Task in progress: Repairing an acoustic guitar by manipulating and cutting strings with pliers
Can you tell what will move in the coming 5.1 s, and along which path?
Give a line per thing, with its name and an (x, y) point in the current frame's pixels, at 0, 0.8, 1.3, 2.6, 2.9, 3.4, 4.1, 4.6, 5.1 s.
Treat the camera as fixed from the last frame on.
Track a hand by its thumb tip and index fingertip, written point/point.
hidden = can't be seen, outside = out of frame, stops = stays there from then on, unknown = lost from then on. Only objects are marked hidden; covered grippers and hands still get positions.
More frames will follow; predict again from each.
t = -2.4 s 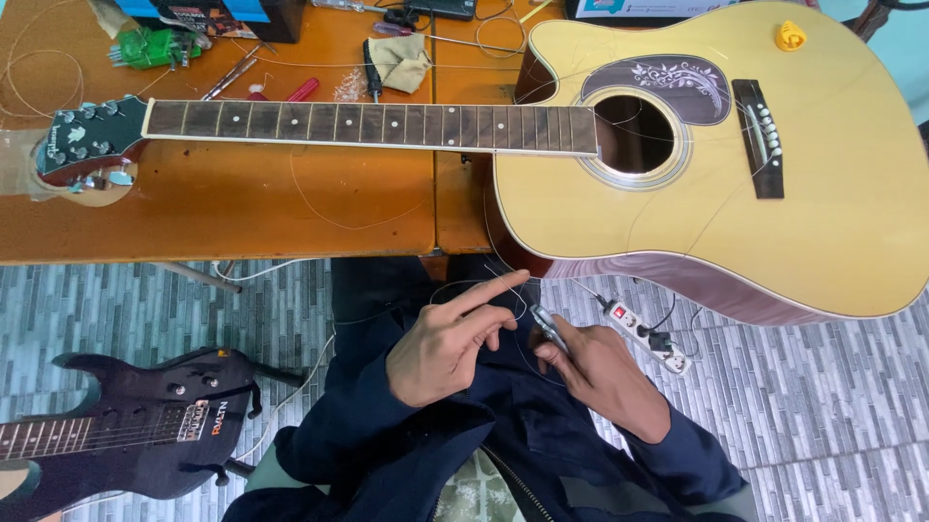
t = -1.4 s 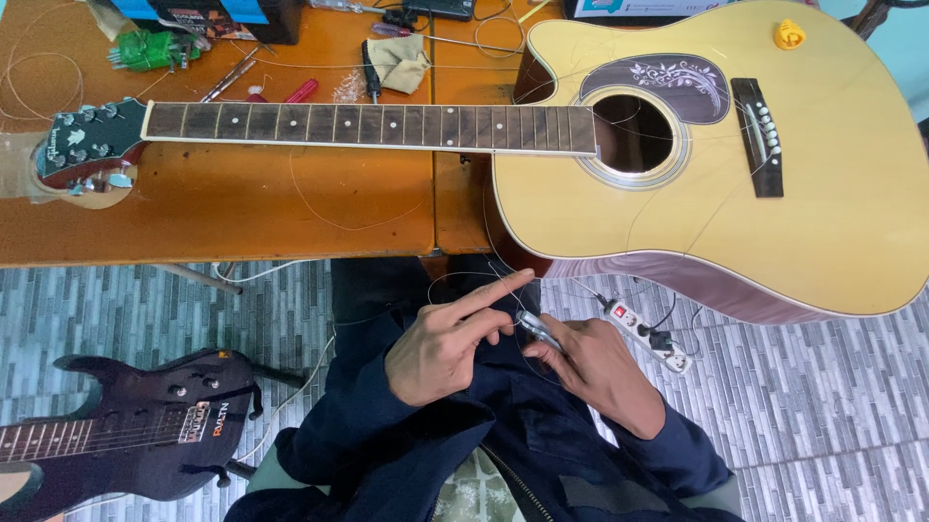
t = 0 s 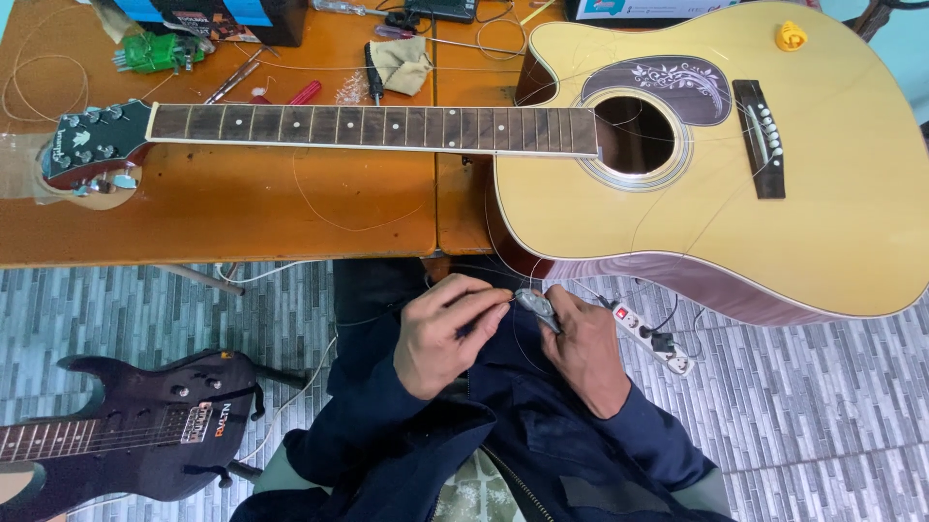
silver slip-joint pliers: (539, 306) (537, 313) (527, 307) (526, 310) (526, 311) (531, 309) (522, 310) stops
thin metal guitar string: (511, 296) (509, 295) (504, 286) (503, 291) (503, 292) (508, 291) (496, 289) (496, 291) (492, 300)
left hand: (503, 299)/(508, 298) (503, 298)/(503, 300) (495, 290)/(505, 288) (493, 283)/(490, 287) (499, 291)/(494, 293) (508, 309)/(504, 295) (494, 286)/(504, 299) (491, 287)/(500, 296) (488, 303)/(481, 309)
right hand: (538, 315)/(551, 316) (521, 314)/(544, 337) (529, 313)/(538, 325) (516, 316)/(528, 335) (521, 316)/(536, 336) (528, 313)/(539, 333) (521, 308)/(536, 334) (527, 308)/(543, 334) (521, 316)/(539, 331)

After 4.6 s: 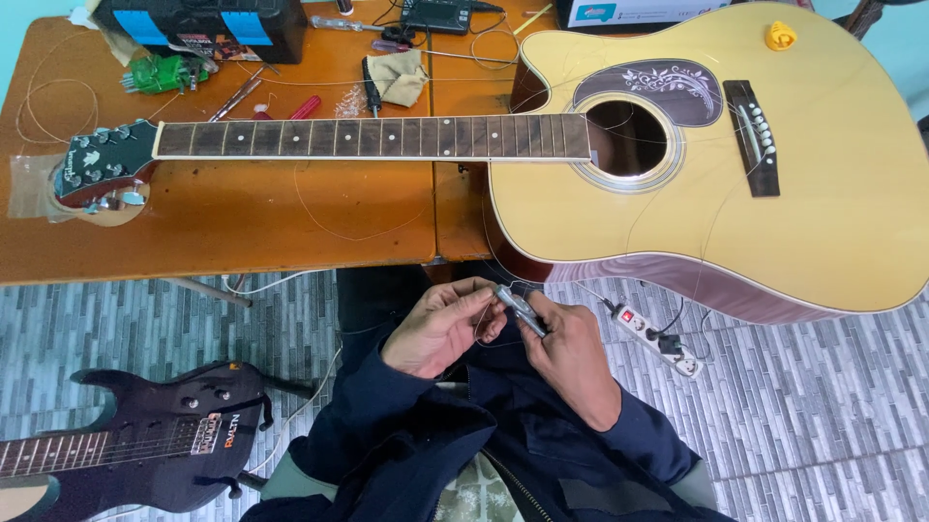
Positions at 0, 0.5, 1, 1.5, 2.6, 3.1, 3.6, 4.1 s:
silver slip-joint pliers: (521, 310) (518, 316) (523, 313) (527, 309) (533, 311) (528, 315) (537, 313) (528, 333)
left hand: (488, 290)/(498, 299) (487, 307)/(479, 313) (492, 304)/(489, 309) (495, 312)/(490, 319) (496, 303)/(508, 302) (489, 311)/(500, 309) (492, 305)/(501, 300) (494, 302)/(499, 301)
right hand: (524, 311)/(541, 336) (519, 319)/(538, 334) (524, 320)/(541, 331) (525, 327)/(544, 332) (526, 313)/(549, 331) (524, 315)/(546, 330) (519, 314)/(533, 335) (510, 334)/(519, 373)

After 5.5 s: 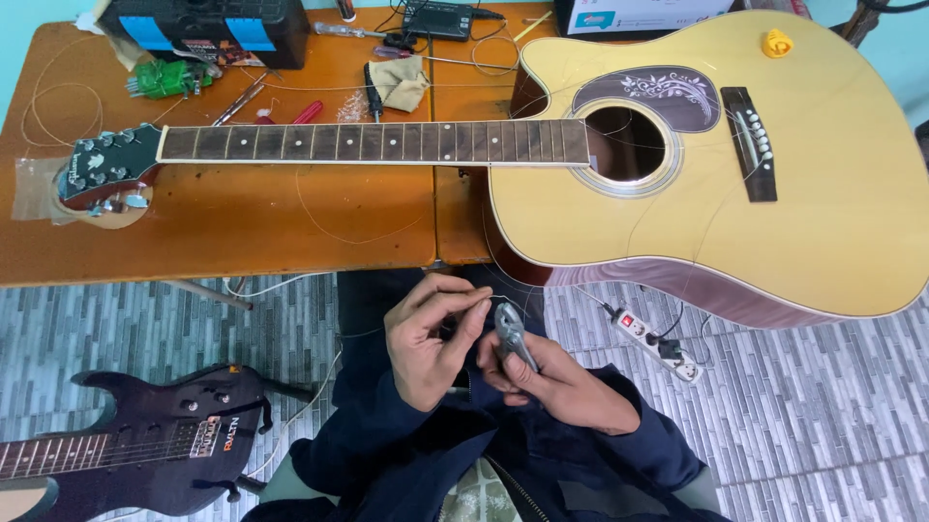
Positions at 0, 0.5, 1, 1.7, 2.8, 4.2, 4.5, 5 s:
silver slip-joint pliers: (514, 338) (515, 327) (528, 325) (532, 311) (536, 314) stops
thin metal guitar string: (496, 297) (499, 295) (498, 303) (502, 308) (504, 314) (506, 324) stops
left hand: (488, 309)/(487, 294) (494, 313)/(493, 300) (478, 289)/(496, 289) (483, 304)/(497, 300) (496, 312)/(502, 309) (499, 326)/(500, 326) (493, 325)/(492, 330) (496, 320)/(493, 332)
right hand: (503, 358)/(483, 367) (501, 344)/(484, 346) (532, 319)/(514, 295) (555, 291)/(524, 272) (551, 287)/(535, 287) (578, 278)/(539, 277) (570, 276)/(543, 277) (564, 284)/(538, 279)

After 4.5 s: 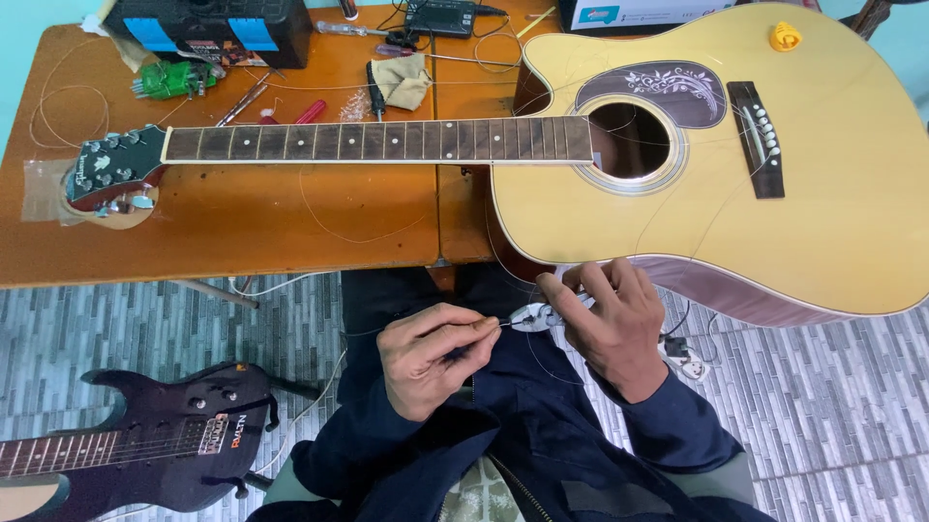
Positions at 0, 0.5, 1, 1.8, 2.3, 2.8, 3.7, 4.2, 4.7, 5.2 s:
silver slip-joint pliers: (540, 316) (539, 316) (539, 321) (545, 333) (553, 302) (553, 321) (537, 329) (578, 276) (518, 341) (526, 334)
thin metal guitar string: (505, 323) (507, 323) (508, 328) (515, 335) (501, 316) (506, 312) (501, 330) (497, 292) (490, 276) (462, 281)
left hand: (495, 325)/(494, 330) (498, 320)/(495, 332) (503, 325)/(499, 332) (510, 344)/(507, 346) (490, 311)/(490, 311) (498, 328)/(496, 293) (487, 337)/(494, 337) (472, 296)/(483, 289) (472, 284)/(481, 274) (443, 284)/(443, 270)
right hand: (573, 275)/(545, 276) (567, 283)/(540, 278) (566, 303)/(538, 281) (556, 331)/(539, 289) (578, 278)/(555, 259) (517, 321)/(515, 313) (517, 334)/(510, 322) (552, 283)/(540, 270) (517, 357)/(493, 363) (525, 350)/(498, 353)

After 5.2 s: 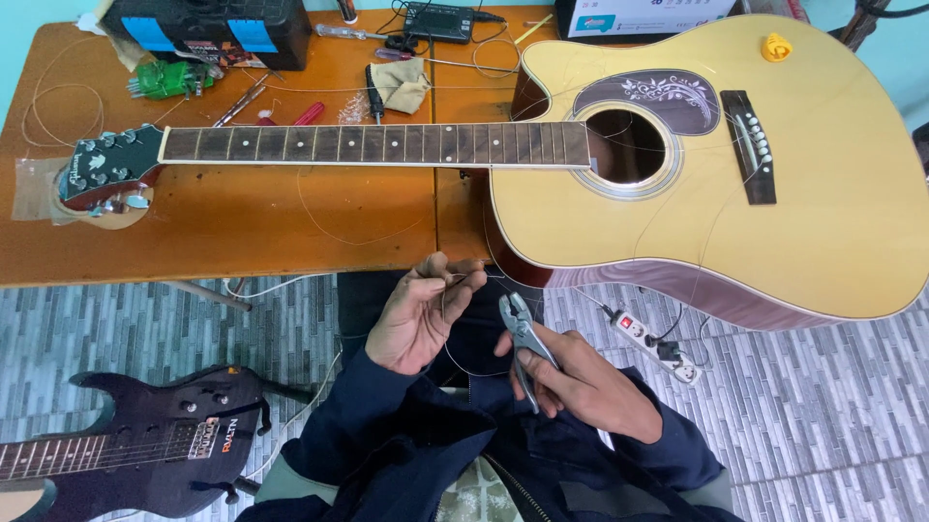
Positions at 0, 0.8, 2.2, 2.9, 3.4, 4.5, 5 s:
thin metal guitar string: (462, 283) (482, 315) (485, 324) (486, 326) (492, 310) (491, 308) (487, 318)
left hand: (442, 286)/(442, 271) (477, 339)/(464, 328) (485, 336)/(483, 336) (484, 327)/(480, 331) (490, 315)/(490, 319) (490, 316)/(490, 316) (496, 329)/(486, 329)
right hand: (523, 352)/(497, 355) (517, 355)/(509, 347) (526, 348)/(526, 353) (514, 345)/(521, 361) (498, 337)/(511, 372) (500, 341)/(512, 377) (502, 342)/(516, 353)

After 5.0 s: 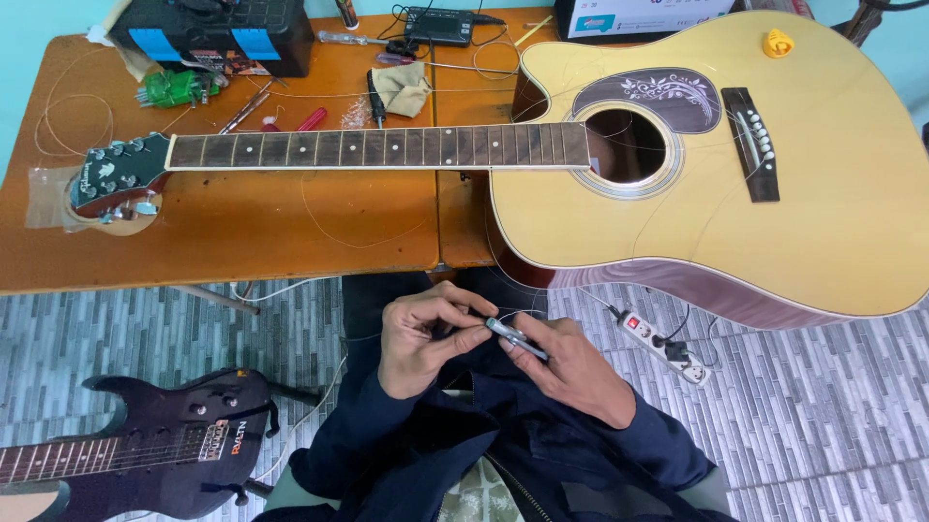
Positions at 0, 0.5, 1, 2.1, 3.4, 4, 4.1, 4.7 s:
left hand: (496, 329)/(486, 330) (490, 315)/(487, 318) (493, 317)/(493, 319) (498, 343)/(493, 342) (479, 331)/(477, 331) stops
right hand: (502, 342)/(516, 353) (505, 331)/(516, 345) (510, 335)/(512, 368) (515, 354)/(524, 265) (507, 352)/(498, 370) (509, 352)/(486, 356) (510, 352)/(488, 355) (509, 356)/(500, 363)

